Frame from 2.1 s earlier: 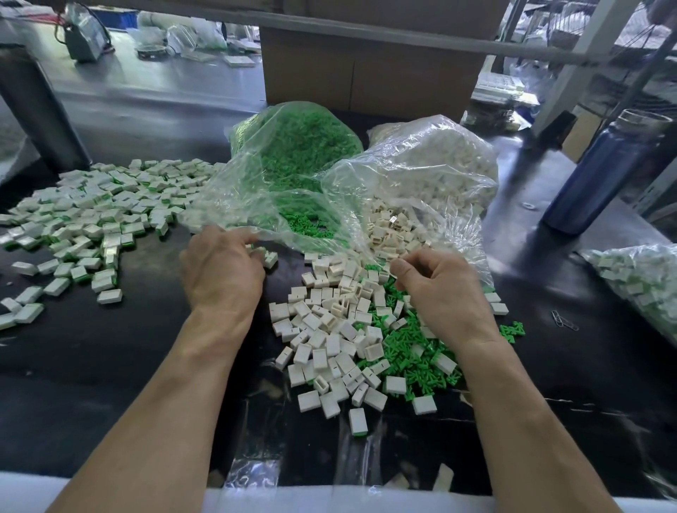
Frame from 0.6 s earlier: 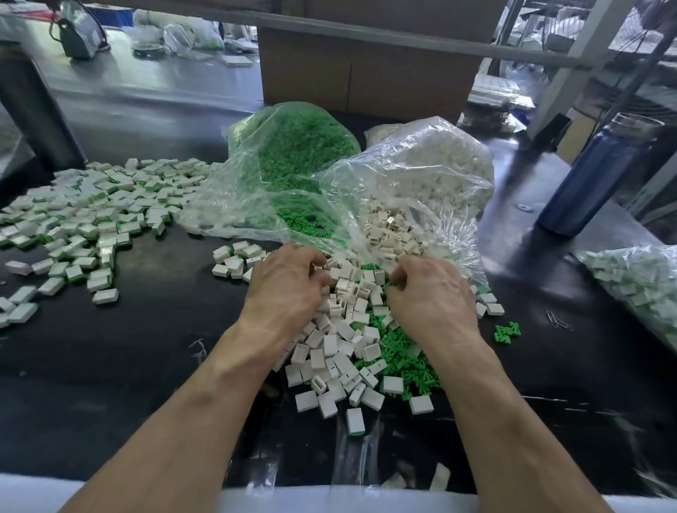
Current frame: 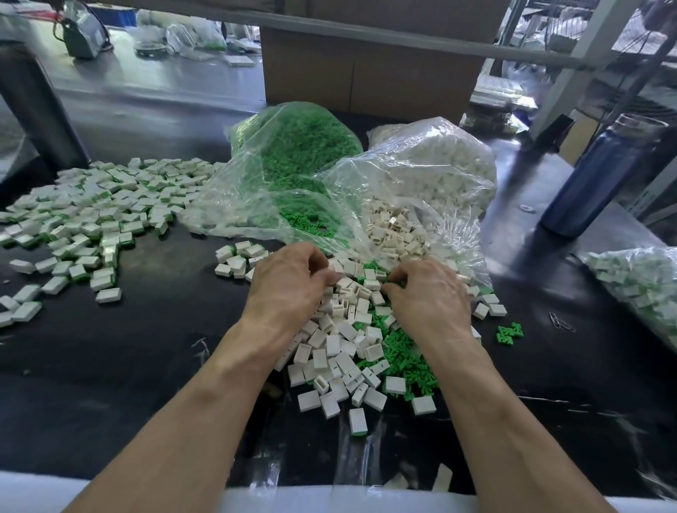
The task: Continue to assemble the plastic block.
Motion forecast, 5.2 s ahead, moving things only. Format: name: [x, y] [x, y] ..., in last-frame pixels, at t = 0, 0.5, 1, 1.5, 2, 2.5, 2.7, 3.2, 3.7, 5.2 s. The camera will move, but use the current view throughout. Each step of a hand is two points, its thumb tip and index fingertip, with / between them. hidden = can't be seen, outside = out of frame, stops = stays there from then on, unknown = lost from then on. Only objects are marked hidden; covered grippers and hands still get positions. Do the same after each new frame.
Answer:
white plastic block housing: hidden hidden [342, 249] [356, 247] [359, 254] [352, 258] [353, 258] [356, 263] [360, 257] [355, 261]
left hand: [337, 267]/[329, 268] [338, 261]/[344, 248] [350, 251]/[343, 245] [352, 251]/[355, 238] [360, 265]/[359, 249] [367, 265]/[356, 251] [364, 268]/[355, 253] [367, 274]/[360, 260] [359, 263]/[361, 260] [354, 264]/[360, 265]
right hand: [383, 278]/[391, 275] [385, 274]/[393, 274] [373, 259]/[376, 257] [372, 259]/[363, 238] [369, 254]/[372, 251] [371, 250]/[374, 249] [370, 252]/[374, 250] [369, 260]/[373, 259] [372, 257]/[374, 253] [362, 264]/[362, 263]

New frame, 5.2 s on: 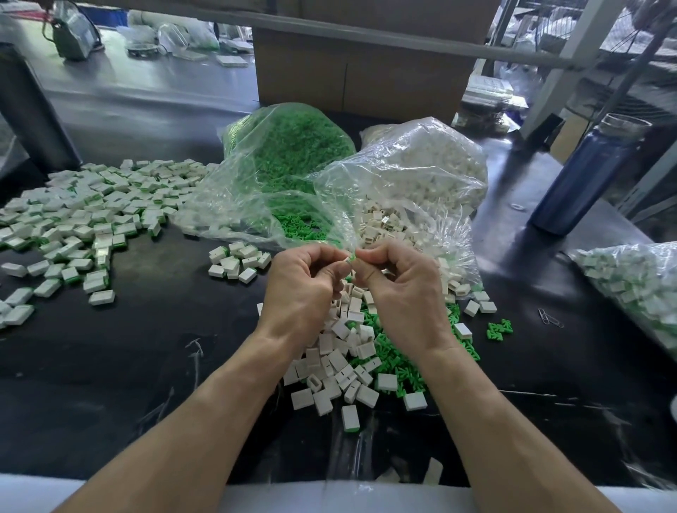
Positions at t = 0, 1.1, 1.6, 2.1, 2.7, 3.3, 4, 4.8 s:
white plastic block housing: [347, 260] [381, 256] stops
small green plastic insert: [352, 259] [387, 255] [387, 255] [390, 259] [386, 255] [393, 255] [387, 252] hidden
left hand: [346, 264]/[352, 264] [379, 262]/[380, 259] [379, 264]/[383, 261] [378, 266]/[382, 263] [380, 267]/[385, 262] [384, 262]/[387, 260] stops
right hand: [354, 263]/[354, 262] [393, 236]/[352, 258] [396, 242]/[351, 252] [390, 240]/[354, 269] [395, 237]/[348, 251] [396, 235]/[352, 254] [391, 242]/[351, 252] [394, 239]/[348, 247]

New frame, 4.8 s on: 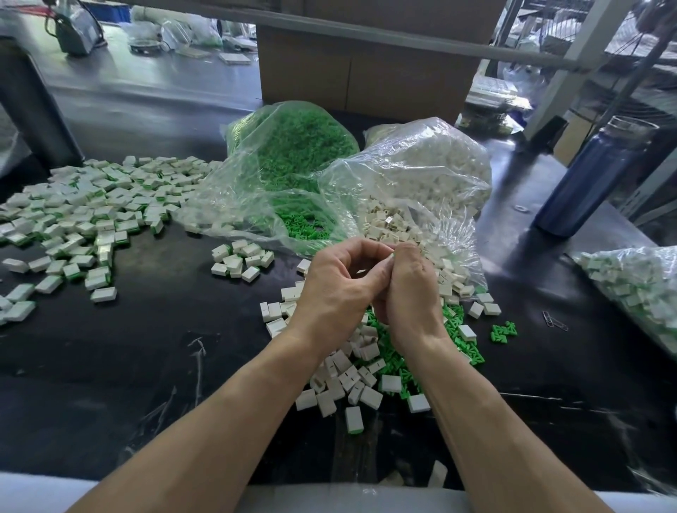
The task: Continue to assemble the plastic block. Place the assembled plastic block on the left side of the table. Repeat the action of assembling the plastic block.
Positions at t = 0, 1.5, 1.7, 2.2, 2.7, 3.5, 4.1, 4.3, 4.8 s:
white plastic block housing: [390, 256] [246, 248] [250, 247] hidden hidden hidden hidden hidden hidden
left hand: [391, 262]/[392, 263] [250, 250]/[256, 242] [255, 245]/[258, 239] [301, 265]/[308, 259] [308, 265]/[309, 258] [323, 264]/[318, 259] [333, 253]/[328, 248] [334, 248]/[329, 246] [339, 250]/[337, 237]
right hand: [399, 239]/[354, 247] [372, 264]/[376, 283] [377, 263]/[377, 276] [390, 271]/[382, 259] [368, 269]/[367, 261] [365, 273]/[357, 268] [353, 277]/[353, 270] [349, 280]/[351, 273] [366, 248]/[366, 249]

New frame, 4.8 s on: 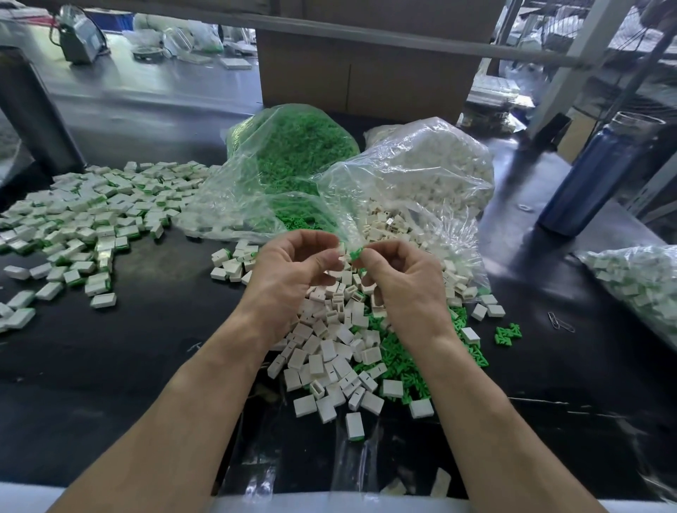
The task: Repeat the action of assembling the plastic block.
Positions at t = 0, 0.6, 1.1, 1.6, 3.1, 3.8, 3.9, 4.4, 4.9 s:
white plastic block housing: [342, 252] [349, 250] [355, 246] [346, 248] [351, 251] [358, 260] [359, 261] [361, 269] [359, 278]
left hand: [338, 253]/[336, 240] [345, 248]/[349, 245] [351, 251]/[355, 239] [345, 258]/[349, 236] [351, 258]/[356, 241] [362, 272]/[361, 251] [365, 277]/[361, 253] [371, 283]/[363, 261] [368, 294]/[359, 273]

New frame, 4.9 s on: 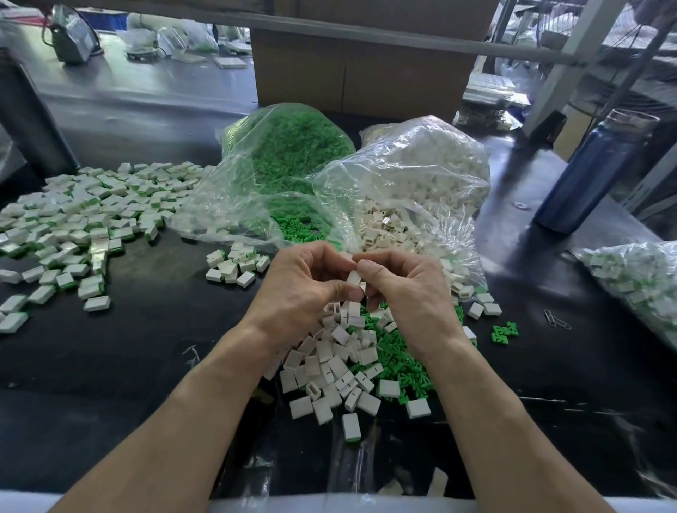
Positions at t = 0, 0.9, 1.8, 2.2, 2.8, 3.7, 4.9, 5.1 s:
white plastic block housing: [354, 278] [357, 262] [359, 261] [359, 260] [354, 261] [379, 261] [388, 263] [387, 263]
small green plastic insert: hidden hidden [366, 254] [366, 254] [362, 254] [388, 259] stops
left hand: [364, 294]/[355, 273] [355, 276]/[358, 251] [369, 267]/[364, 257] [372, 262]/[367, 258] [362, 268]/[357, 256] [381, 270]/[380, 263] [389, 273]/[392, 267] [389, 271]/[391, 268]
right hand: [362, 262]/[355, 261] [369, 252]/[366, 248] [371, 254]/[368, 253] [370, 253]/[368, 254] [368, 255]/[364, 252] [397, 231]/[358, 270] [396, 246]/[354, 254] [396, 245]/[354, 257]

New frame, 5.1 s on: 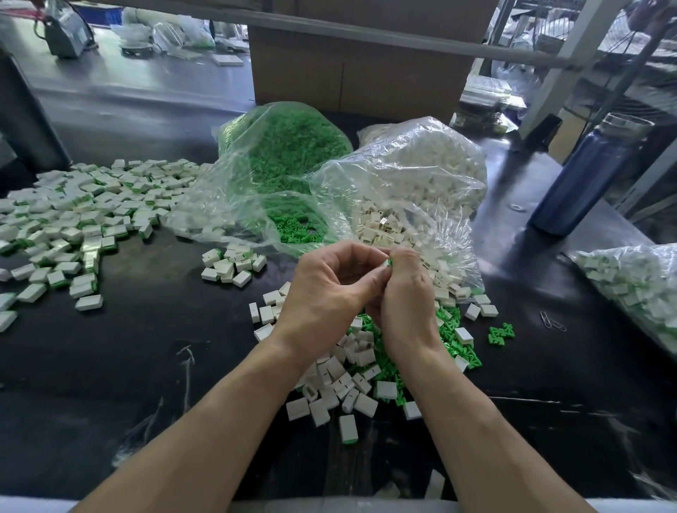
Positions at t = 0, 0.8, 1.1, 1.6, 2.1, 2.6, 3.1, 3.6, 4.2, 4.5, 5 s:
white plastic block housing: [385, 263] [379, 263] [378, 262] [377, 264] [377, 262] [377, 261] [358, 247] [357, 248] [356, 251] [358, 255] hidden
small green plastic insert: [390, 261] hidden hidden hidden hidden hidden [363, 247] [363, 247] [362, 250] [362, 257] hidden
left hand: [387, 271]/[390, 269] [383, 270]/[384, 266] [381, 270]/[382, 268] [381, 271]/[380, 269] [380, 269]/[380, 267] [380, 268]/[378, 267] [364, 253]/[360, 247] [358, 257]/[359, 248] [356, 258]/[356, 248] [355, 262]/[358, 252] [312, 250]/[310, 244]
right hand: [395, 246]/[352, 257] [390, 243]/[348, 260] [387, 243]/[345, 258] [386, 244]/[345, 269] [384, 245]/[343, 267] [384, 244]/[345, 267] [370, 242]/[363, 246] [367, 247]/[366, 249] [365, 253]/[363, 251] [364, 261]/[363, 258] [373, 253]/[369, 258]

